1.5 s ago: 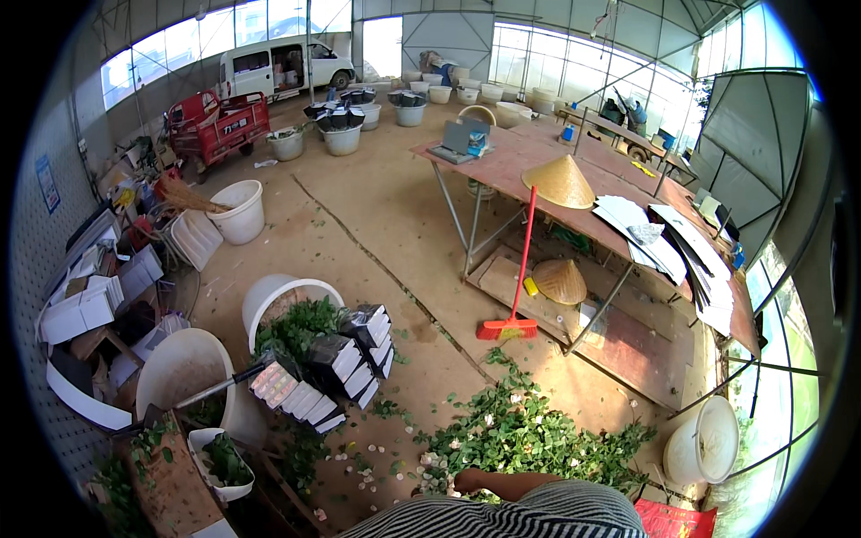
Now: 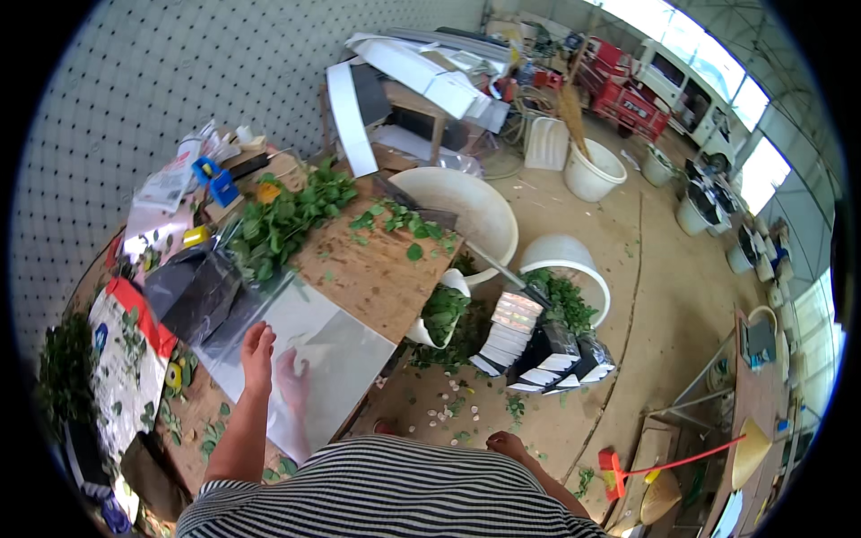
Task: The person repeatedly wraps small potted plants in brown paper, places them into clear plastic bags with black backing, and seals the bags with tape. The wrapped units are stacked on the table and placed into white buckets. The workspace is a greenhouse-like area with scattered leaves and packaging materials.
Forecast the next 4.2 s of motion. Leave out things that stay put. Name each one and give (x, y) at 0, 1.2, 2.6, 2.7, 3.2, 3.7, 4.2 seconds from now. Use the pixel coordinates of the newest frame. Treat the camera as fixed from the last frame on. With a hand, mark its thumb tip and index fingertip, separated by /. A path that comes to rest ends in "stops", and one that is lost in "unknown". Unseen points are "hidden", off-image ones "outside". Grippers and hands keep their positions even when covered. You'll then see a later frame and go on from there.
rose bouquet in black sleeve and clear plastic: (239, 260) (228, 255) (574, 374) (586, 367) (594, 336) (595, 331) hidden
left hand: (268, 330)/(268, 324) (168, 337)/(166, 336) (575, 382)/(572, 393) (588, 389)/(586, 396) (548, 404)/(541, 410) (534, 421)/(526, 427) (531, 466)/(524, 458)
right hand: (486, 442)/(488, 442) (257, 260)/(255, 268) (589, 353)/(581, 363) (589, 345)/(584, 358) (593, 318)/(597, 324) (600, 310)/(605, 308) (536, 416)/(528, 407)

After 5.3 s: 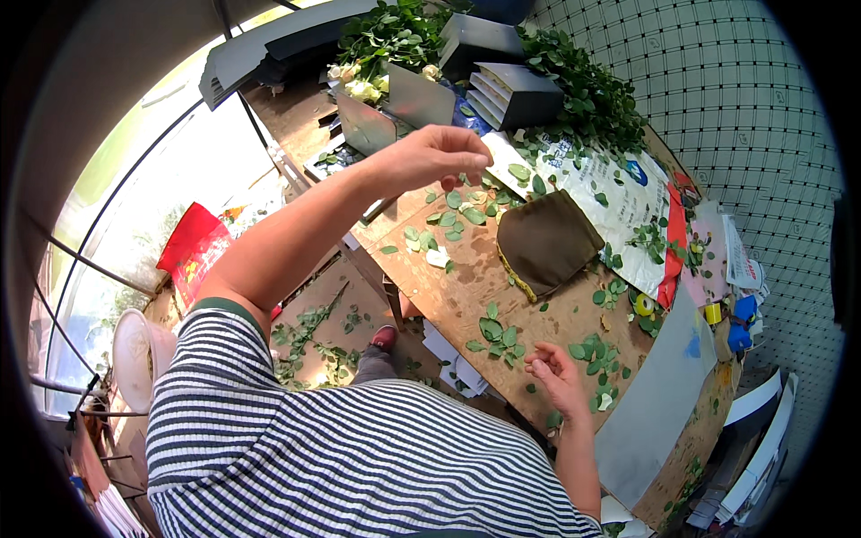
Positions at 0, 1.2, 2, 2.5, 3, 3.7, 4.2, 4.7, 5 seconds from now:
leafy rose bouquet in black card sleeve: (498, 46) (566, 47) (644, 77) (693, 388) (689, 452) (682, 438) stops
brown cloth: (548, 243) (548, 243) (548, 243) (548, 243) (548, 243) (548, 243) (595, 235) (728, 427) (716, 476)
left hand: (488, 162)/(490, 166) (559, 4)/outside (443, 28)/(475, 8) (589, 316)/(605, 311) (667, 406)/(672, 403) (580, 295)/(584, 251) (592, 236)/(584, 234) (787, 383)/(786, 393) (744, 440)/(752, 415)
right hand: (536, 362)/(535, 345) (595, 78)/(577, 76) (683, 118)/(661, 90) (720, 437)/(722, 398) (692, 486)/(696, 459) (652, 500)/(645, 498) (621, 454)/(623, 450) (662, 475)/(687, 435) (703, 509)/(704, 496)

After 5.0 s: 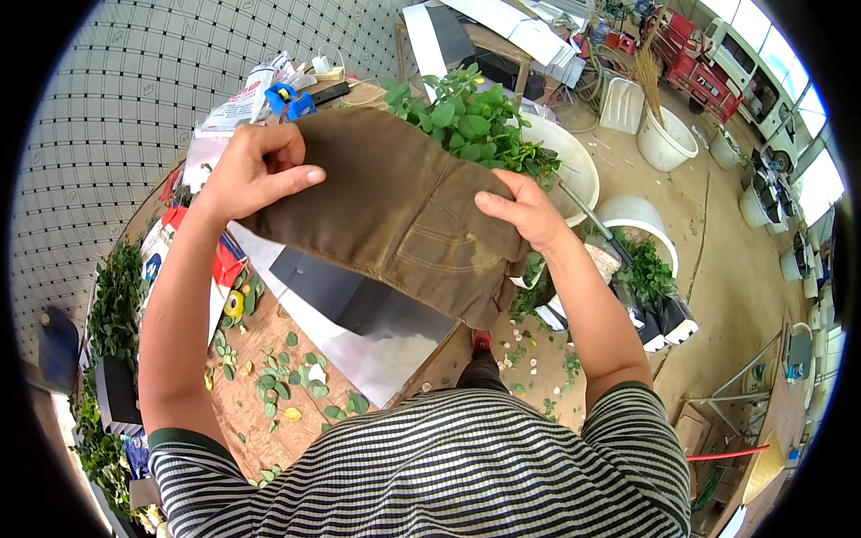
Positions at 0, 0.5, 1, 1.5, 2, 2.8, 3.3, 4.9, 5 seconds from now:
leafy rose bouquet in black card sleeve: (363, 289) (363, 289) (363, 289) (386, 272) (370, 259) (385, 271) (385, 316) (388, 254) (379, 263)
brown cloth: (390, 215) (435, 191) (450, 184) (429, 174) (419, 180) (465, 204) (464, 241) (440, 194) (434, 196)
long-handled metal stem cutter: (581, 206) (581, 206) (581, 206) (581, 206) (581, 206) (581, 206) (581, 206) (612, 101) (598, 118)
left hand: (317, 175)/(281, 169) (406, 154)/(378, 176) (451, 137)/(421, 152) (439, 135)/(442, 160) (430, 111)/(446, 140) (527, 158)/(509, 169) (544, 164)/(477, 167) (480, 163)/(460, 151) (480, 162)/(457, 154)
right hand: (478, 199)/(463, 186) (465, 161)/(476, 165) (496, 195)/(510, 180) (444, 152)/(432, 165) (458, 184)/(424, 155) (488, 232)/(451, 203) (495, 265)/(460, 240) (717, 136)/(706, 117) (706, 180)/(699, 163)

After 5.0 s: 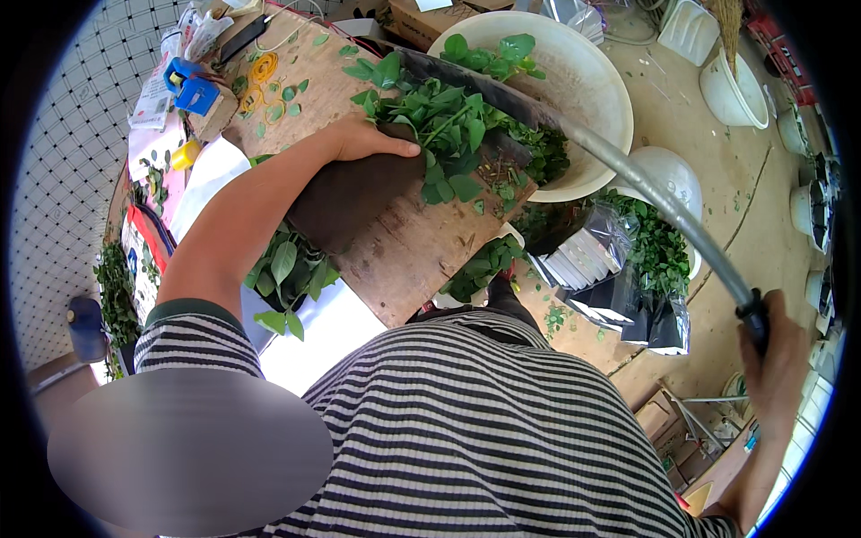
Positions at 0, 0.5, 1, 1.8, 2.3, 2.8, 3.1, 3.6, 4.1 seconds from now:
leafy rose bouquet in black card sleeve: (336, 215) (340, 218) (340, 216) (289, 267) (258, 315) (264, 324) (250, 319) (259, 321) (263, 313)
brown cloth: (350, 192) (356, 194) (360, 193) (268, 299) (258, 378) (227, 375) (220, 362) (238, 365) (244, 356)
long-handled metal stem cutter: (619, 161) (577, 161) (542, 167) (457, 89) stops
yellow rubber band: hidden hidden hidden hidden hidden (261, 99) (203, 210) (248, 250) (278, 247)
left hand: (410, 150)/(398, 115) (415, 154)/(391, 128) (418, 158)/(390, 137) (271, 221)/(307, 187) (210, 315)/(249, 284) (208, 332)/(248, 294) (194, 324)/(232, 282) (206, 323)/(235, 278) (232, 314)/(228, 274)
right hand: (754, 337)/(764, 307) (680, 332)/(687, 318) (635, 322)/(639, 316) (604, 258)/(615, 248) (326, 101)/(329, 99) (268, 113)/(276, 111) (208, 189)/(212, 201) (244, 265)/(243, 247) (265, 258)/(279, 277)

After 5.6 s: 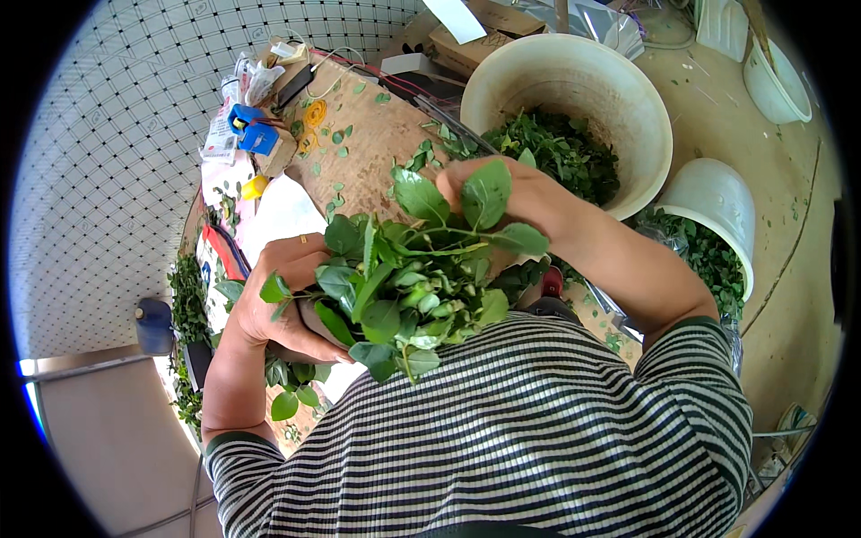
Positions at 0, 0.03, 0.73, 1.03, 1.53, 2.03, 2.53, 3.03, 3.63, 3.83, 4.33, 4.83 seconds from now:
leafy rose bouquet in black card sleeve: (370, 303) (363, 302) (338, 247) (375, 227) (385, 240) (315, 333) (331, 311) (335, 305) (281, 281) (286, 276) (291, 269) (284, 270)
brown cloth: (316, 323) (310, 323) (291, 290) (341, 276) (406, 212) (332, 229) (246, 384) (265, 411) stops
left hand: (349, 355)/(346, 280) (337, 356)/(333, 280) (300, 255)/(306, 172) (385, 167)/(416, 159) (407, 130)/(403, 135) (136, 283)/(151, 259) (195, 414)/(207, 413) (379, 389)/(358, 372) (293, 335)/(289, 339) (298, 332)/(293, 335) (297, 328)/(292, 332) (370, 376)/(358, 359)
right hand: (448, 181)/(447, 220) (467, 194)/(447, 231) (452, 179)/(435, 171) (371, 308)/(356, 257) (395, 268)/(400, 257) (464, 291)/(443, 241) (360, 290)/(317, 238) (365, 253)/(373, 221) (285, 231)/(297, 212) (290, 230)/(303, 211) (289, 231)/(300, 212) (356, 356)/(347, 344)

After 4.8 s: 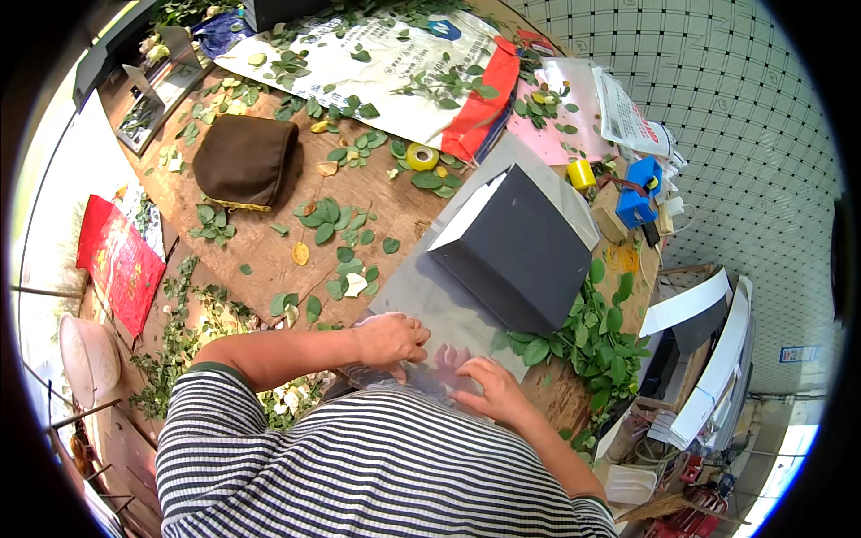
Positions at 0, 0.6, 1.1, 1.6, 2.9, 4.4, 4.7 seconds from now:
clear plastic sheet: (444, 296) (444, 296) (445, 322) (484, 253) (489, 248) (490, 261) (486, 258)
piece of clear tape: hidden hidden hidden hidden hidden (618, 222) (543, 240)
left hand: (400, 380)/(414, 357) (408, 377)/(408, 357) (417, 368)/(425, 355) (475, 242)/(467, 194) (523, 239)/(553, 191) (524, 242)/(529, 198) (526, 241)/(528, 196)
right hand: (456, 393)/(462, 374) (415, 389)/(424, 377) (419, 373)/(430, 370) (553, 239)/(562, 242) (573, 320)/(575, 303) (620, 227)/(616, 235) (547, 256)/(554, 251)

